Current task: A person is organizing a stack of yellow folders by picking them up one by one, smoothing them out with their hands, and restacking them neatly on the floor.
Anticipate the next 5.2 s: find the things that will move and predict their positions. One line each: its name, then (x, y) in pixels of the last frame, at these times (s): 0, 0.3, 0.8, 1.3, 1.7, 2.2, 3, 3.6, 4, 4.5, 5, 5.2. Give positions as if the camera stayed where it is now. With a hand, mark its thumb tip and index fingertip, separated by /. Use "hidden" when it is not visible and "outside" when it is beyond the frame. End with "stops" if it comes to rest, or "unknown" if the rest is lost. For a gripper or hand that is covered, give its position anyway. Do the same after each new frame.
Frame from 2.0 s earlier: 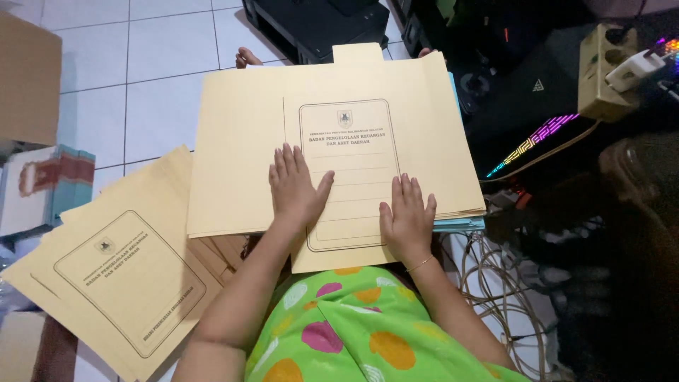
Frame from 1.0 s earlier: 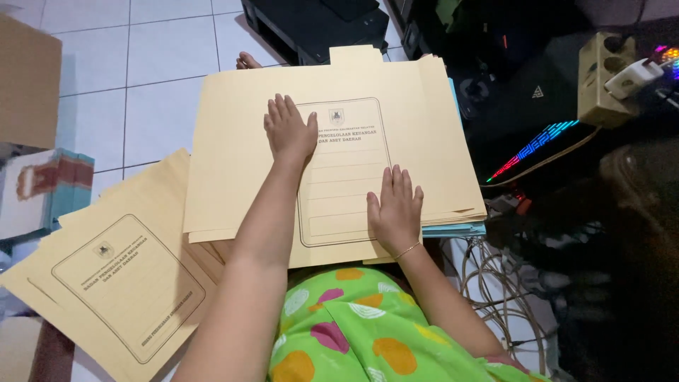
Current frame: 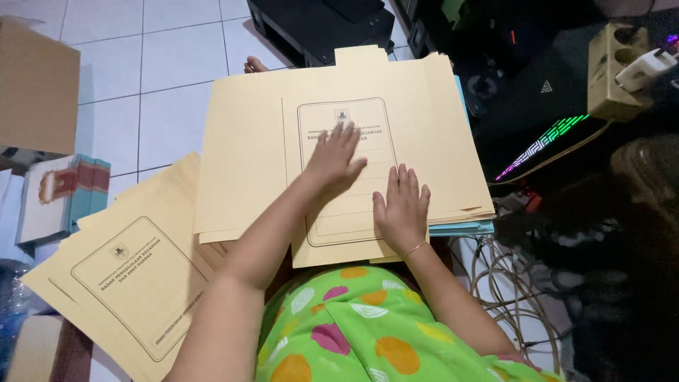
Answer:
yellow printed folder: (350, 172) (350, 171) (351, 172) (351, 171) (354, 173) (346, 170) (98, 260) (127, 283) (147, 265) stops
yellow printed folder: (253, 151) (253, 151) (253, 151) (253, 151) (253, 151) (253, 151) (253, 151) (253, 151) (338, 148) (353, 146) (340, 144) (345, 145)
left hand: (367, 158)/(358, 132) (327, 122)/(303, 106) (360, 247)/(351, 208) (338, 124)/(316, 101) (343, 221)/(327, 190) (303, 246)/(295, 233) (103, 360)/(89, 352) (166, 276)/(133, 269) (337, 181)/(315, 148) (336, 200)/(313, 169) stops
right hand: (376, 193)/(392, 171) (376, 194)/(392, 172) (377, 195)/(393, 173) (377, 194)/(392, 172) (378, 196)/(394, 174) (422, 227)/(431, 214) (204, 275)/(196, 242) (222, 264)/(211, 249) (397, 142)/(415, 120) (400, 183)/(425, 156) (408, 86)/(431, 74) (410, 103)/(434, 88)

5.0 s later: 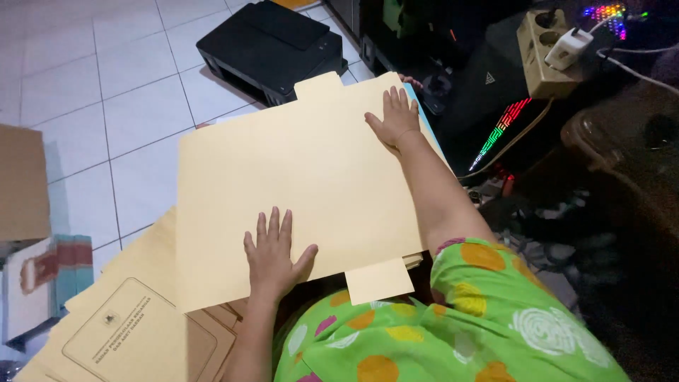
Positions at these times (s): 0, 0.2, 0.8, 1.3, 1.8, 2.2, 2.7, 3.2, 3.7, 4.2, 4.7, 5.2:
yellow printed folder: (302, 191) (307, 192) (306, 196) (304, 194) (288, 201) (287, 198) (277, 217) (281, 209) (278, 208) (287, 205) (286, 206) (282, 212)
left hand: (316, 244)/(289, 214) (317, 243)/(290, 214) (317, 241)/(290, 212) (318, 243)/(290, 213) (314, 243)/(287, 214) (312, 249)/(281, 215) (314, 249)/(286, 219) (320, 193)/(292, 163) (322, 196)/(297, 172) (331, 216)/(311, 181) (318, 196)/(291, 175) (318, 221)/(290, 198)
right hand: (366, 111)/(386, 94) (370, 129)/(392, 108) (394, 198)/(418, 170) (385, 152)/(410, 123) (355, 147)/(375, 126) (353, 119)/(365, 98) (398, 247)/(413, 212) (362, 161)/(380, 137) (361, 163)/(376, 141) (363, 163)/(378, 141) (363, 163)/(378, 143) (407, 265)/(404, 222)

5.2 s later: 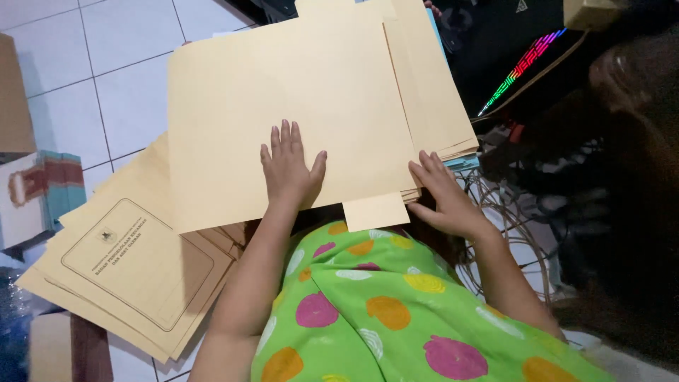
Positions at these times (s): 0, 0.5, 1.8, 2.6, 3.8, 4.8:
yellow printed folder: (292, 125) (292, 125) (297, 141) (290, 151) (270, 175) (340, 131)
left hand: (323, 153)/(294, 128) (322, 155)/(293, 130) (318, 167)/(295, 144) (318, 171)/(295, 148) (152, 260)/(140, 247) (355, 179)/(336, 141)
right hand: (408, 205)/(410, 162) (373, 157)/(398, 133) (361, 52)/(377, 32) (327, 55)/(344, 36) (273, 90)/(282, 58) (439, 43)/(388, 38)

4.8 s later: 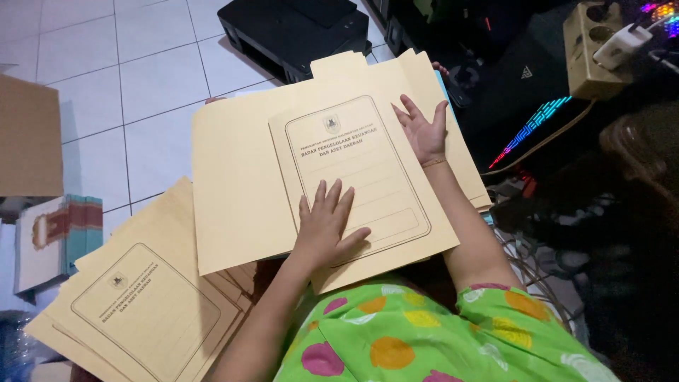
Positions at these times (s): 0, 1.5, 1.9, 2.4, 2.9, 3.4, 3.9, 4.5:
left hand: (370, 230)/(351, 191) (339, 197)/(329, 173) (339, 197)/(326, 172) stops
right hand: (450, 101)/(402, 94) (352, 227)/(355, 197) (345, 110)/(355, 89) (400, 226)/(408, 196) (335, 165)/(331, 141) (377, 129)/(391, 109) (378, 246)/(382, 212) (363, 114)/(373, 94)

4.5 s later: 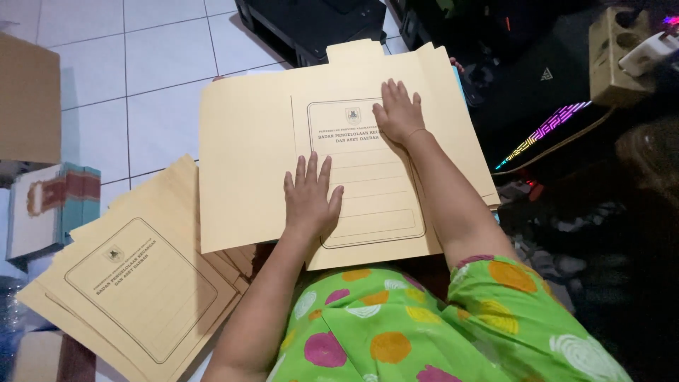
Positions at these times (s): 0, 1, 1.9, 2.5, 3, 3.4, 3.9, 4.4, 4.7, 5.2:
left hand: (341, 187)/(328, 161) (331, 151)/(307, 133) (386, 156)/(374, 131) (345, 173)/(316, 152) (385, 206)/(378, 173) (363, 107)/(341, 83) (338, 188)/(303, 166) (397, 217)/(382, 179) (372, 115)/(359, 90) (344, 178)/(311, 160)
right hand: (372, 105)/(384, 85) (403, 179)/(421, 160) stops

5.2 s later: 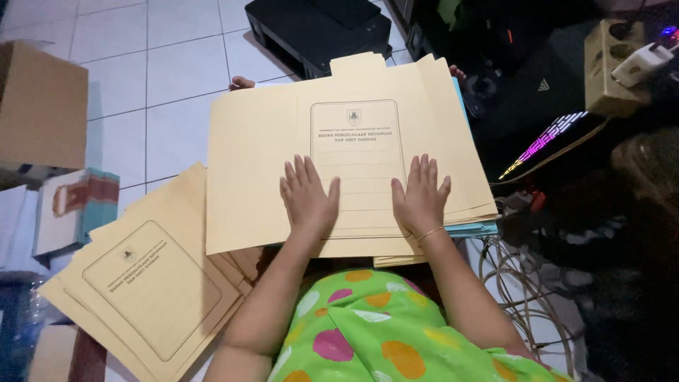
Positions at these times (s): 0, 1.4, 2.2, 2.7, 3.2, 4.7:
yellow printed folder: (359, 170) (137, 309) (151, 297) stops
yellow printed folder: (253, 164) (253, 164) (353, 163) (345, 169) (338, 175) (333, 181)
left hand: (338, 179)/(307, 161) outside (351, 189)/(324, 153) (346, 216)/(318, 182) stops
right hand: (395, 179)/(416, 161) (220, 338)/(216, 319) (431, 164)/(457, 136) (410, 206)/(437, 181) (400, 107)/(423, 89) (432, 201)/(468, 169)

